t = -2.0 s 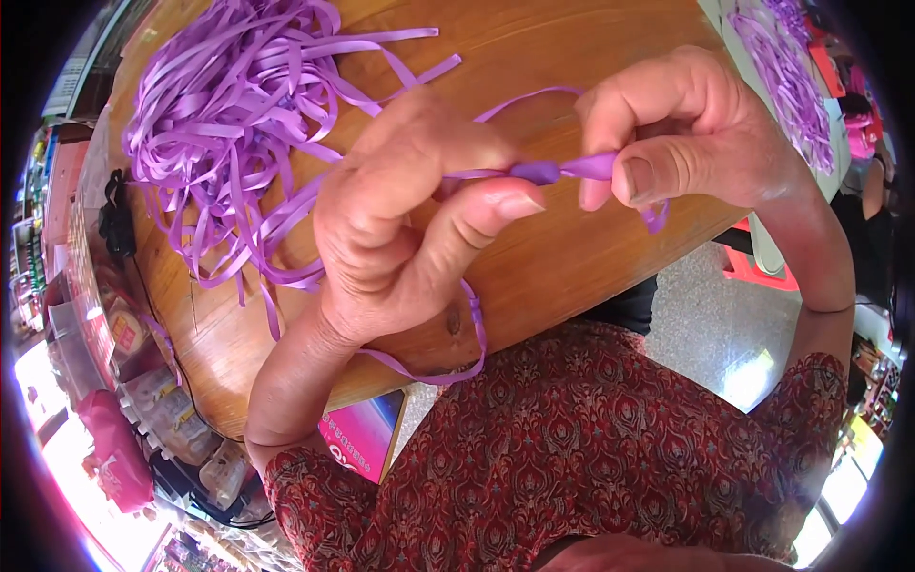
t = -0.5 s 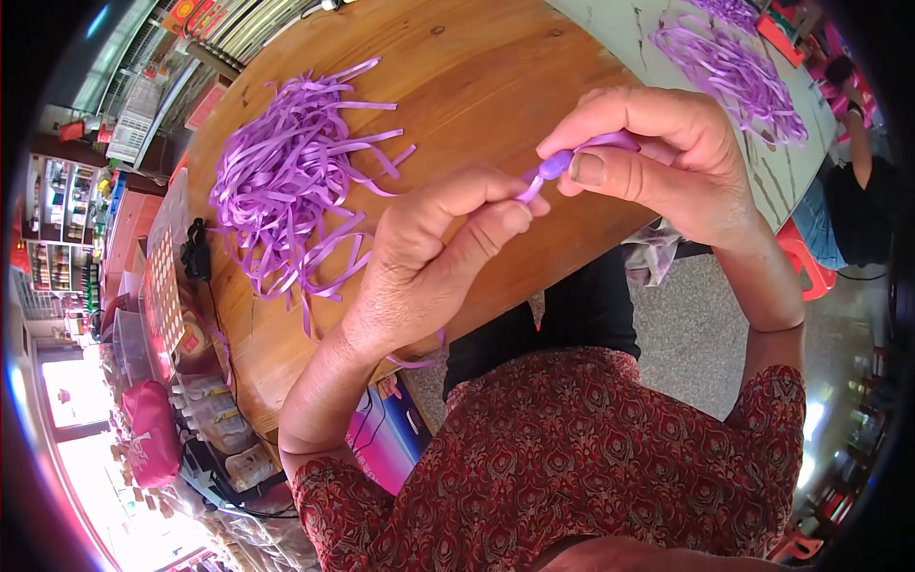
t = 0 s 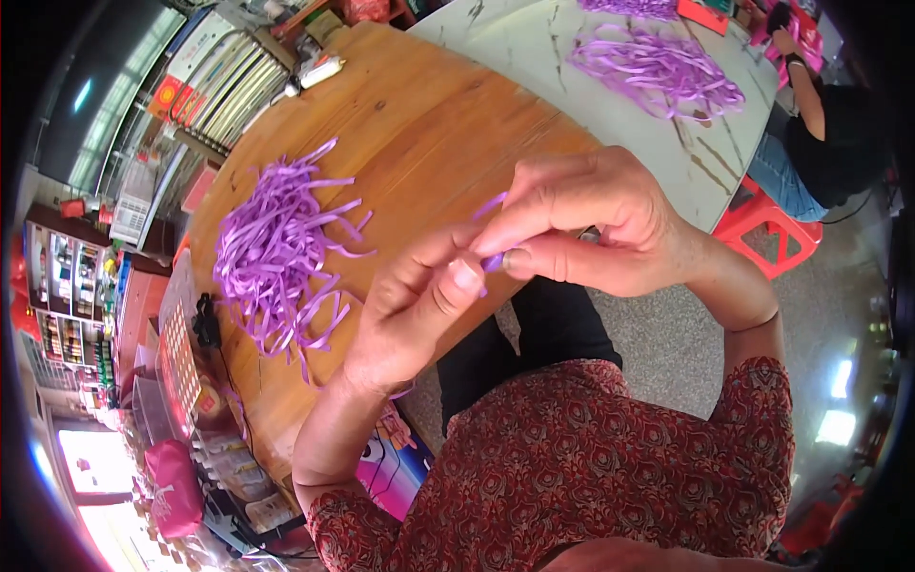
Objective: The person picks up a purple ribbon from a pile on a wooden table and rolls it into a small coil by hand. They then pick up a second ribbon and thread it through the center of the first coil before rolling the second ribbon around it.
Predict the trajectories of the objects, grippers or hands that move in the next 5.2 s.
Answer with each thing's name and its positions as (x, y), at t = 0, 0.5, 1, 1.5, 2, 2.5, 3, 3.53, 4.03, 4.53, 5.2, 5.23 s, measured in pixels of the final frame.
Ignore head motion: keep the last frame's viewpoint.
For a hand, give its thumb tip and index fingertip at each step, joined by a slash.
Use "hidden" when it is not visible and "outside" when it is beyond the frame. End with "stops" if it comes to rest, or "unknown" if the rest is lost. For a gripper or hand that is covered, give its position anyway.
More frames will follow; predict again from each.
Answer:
purple ribbon with clasp: (492, 262) (559, 263) (480, 216) (499, 184) (707, 51) (625, 96) hidden hidden hidden hidden hidden hidden
purple ribbon with clasp: hidden hidden hidden hidden hidden hidden (252, 209) (235, 197) (386, 199) (403, 217) (381, 210) (380, 208)
left hand: (477, 284)/(496, 231) (546, 294)/(561, 249) (344, 196)/(417, 230) (293, 203)/(336, 212) (479, 213)/(483, 198) (479, 268)/(481, 260) (511, 307)/(516, 285) (513, 303)/(520, 281) (418, 235)/(383, 202) (398, 227)/(395, 226) (378, 217)/(370, 197) (376, 216)/(373, 200)
right hand: (515, 262)/(488, 247) (568, 251)/(523, 173) (537, 273)/(518, 297) (638, 208)/(627, 217) (710, 10)/outside (555, 65)/(548, 49) (255, 225)/(251, 211) (249, 192)/(250, 186) (428, 185)/(424, 184) (473, 175)/(466, 172) (394, 205)/(382, 203) (391, 203)/(379, 202)

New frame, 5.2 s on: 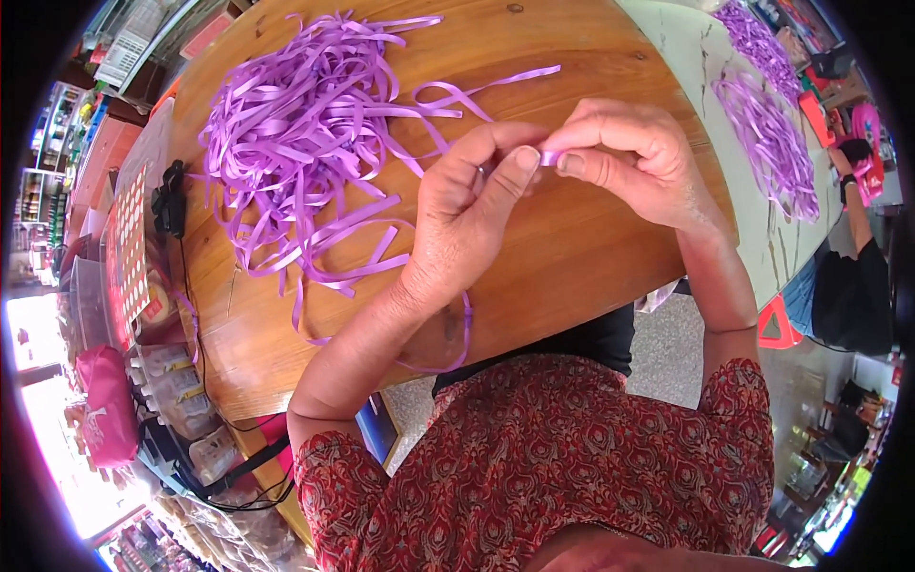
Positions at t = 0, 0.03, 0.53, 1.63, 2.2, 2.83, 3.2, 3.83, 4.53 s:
purple ribbon with clasp: (543, 157) (542, 154) (513, 144) (510, 145) (525, 139) (520, 136) (520, 143) (516, 153) (511, 143)
left hand: (535, 164)/(535, 131) (531, 161)/(533, 136) (501, 144)/(510, 145) (508, 157)/(506, 153) (520, 151)/(521, 142) (523, 158)/(523, 142) (526, 162)/(528, 148) (519, 161)/(521, 155) (519, 156)/(515, 153)
right hand: (564, 160)/(550, 149) (562, 156)/(547, 145) (547, 156)/(532, 121) (551, 152)/(538, 130) (569, 162)/(537, 146) (546, 158)/(528, 128) (541, 165)/(535, 141) (552, 174)/(531, 147) (547, 166)/(550, 141)

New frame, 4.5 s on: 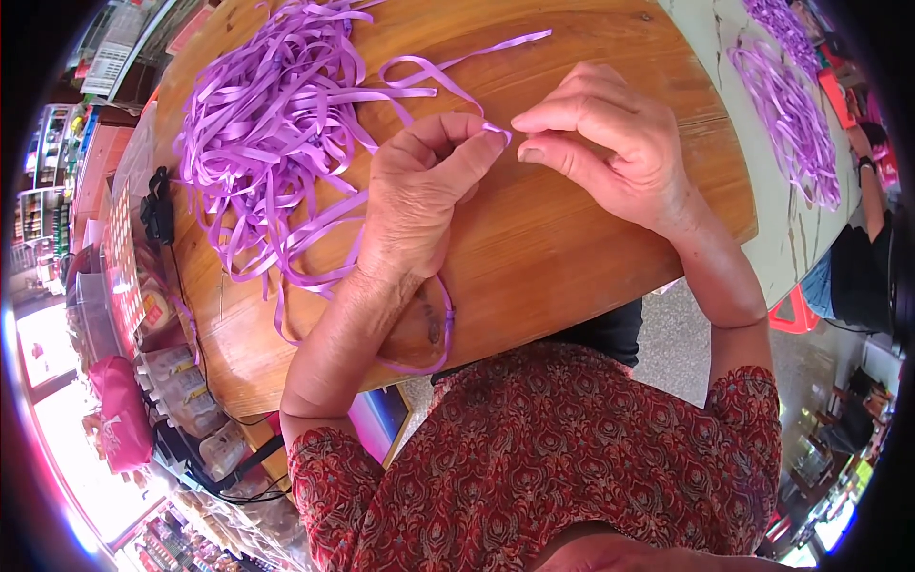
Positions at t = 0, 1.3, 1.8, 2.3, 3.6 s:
purple ribbon with clasp: (488, 126) (500, 139) (514, 140) (507, 140) (473, 129)
left hand: (498, 141)/(495, 137) (486, 139)/(497, 133) (499, 151)/(506, 134) (491, 151)/(489, 132) (465, 135)/(466, 127)
right hand: (532, 151)/(532, 122) (530, 142)/(526, 124) (542, 146)/(537, 135) (543, 138)/(524, 113) (542, 132)/(527, 86)

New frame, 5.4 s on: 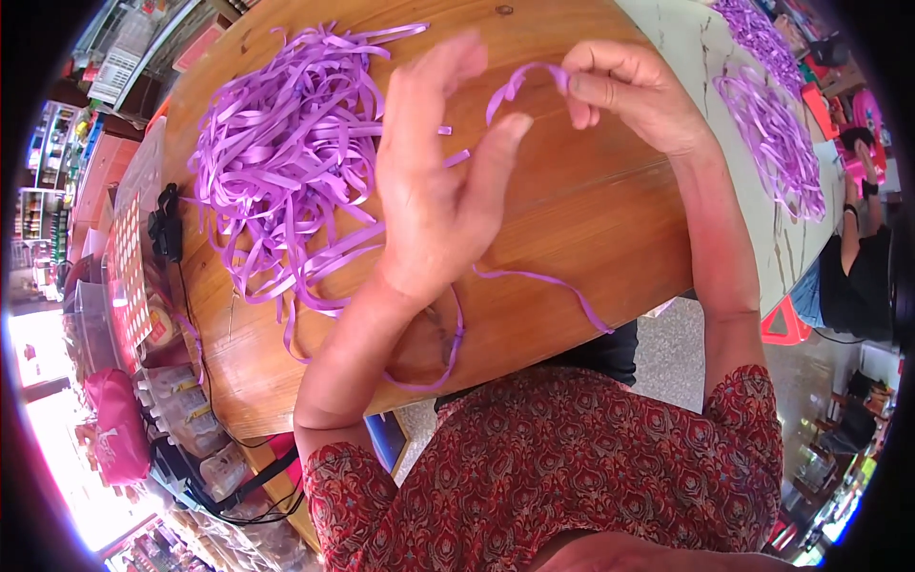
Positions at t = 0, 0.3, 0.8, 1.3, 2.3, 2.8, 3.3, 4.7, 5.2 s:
purple ribbon with clasp: (512, 86) (530, 164) (496, 142) (482, 185) (472, 184) (474, 177) (506, 180) (506, 180) (483, 190)
left hand: (496, 117)/(475, 47) (557, 115)/(553, 96) (494, 74)/(489, 48) (519, 94)/(530, 94) (509, 105)/(506, 104) (496, 96)/(493, 90) (518, 97)/(516, 82) (520, 101)/(518, 98) (529, 126)/(525, 121)
right hand: (572, 71)/(566, 84) (587, 75)/(570, 82) (579, 68)/(561, 48) (582, 69)/(562, 39) (564, 87)/(554, 74) (547, 120)/(532, 105) (556, 91)/(525, 64) (536, 105)/(527, 83) (549, 137)/(517, 109)

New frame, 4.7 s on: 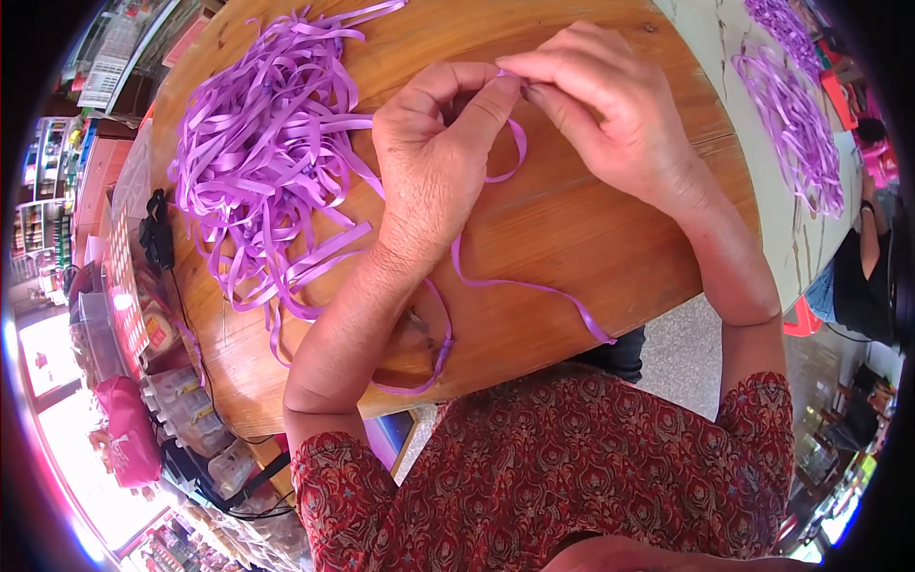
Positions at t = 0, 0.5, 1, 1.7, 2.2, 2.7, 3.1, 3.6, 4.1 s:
purple ribbon with clasp: (496, 179) (469, 192) (468, 176) (497, 181) (512, 190) (511, 183) (499, 183) (516, 192) (500, 197)
left hand: (511, 84)/(509, 80) (523, 113)/(519, 106) (509, 91)/(503, 90) (518, 89)/(511, 77) (507, 95)/(506, 82) (506, 77)/(518, 66) (494, 83)/(506, 67) (515, 92)/(529, 77) (525, 88)/(534, 79)
right hand: (531, 88)/(518, 62) (547, 128)/(505, 96) (535, 82)/(530, 61) (549, 76)/(545, 79) (548, 78)/(540, 76) (551, 77)/(534, 77) (561, 49)/(545, 49) (553, 66)/(543, 70) (554, 67)/(544, 74)

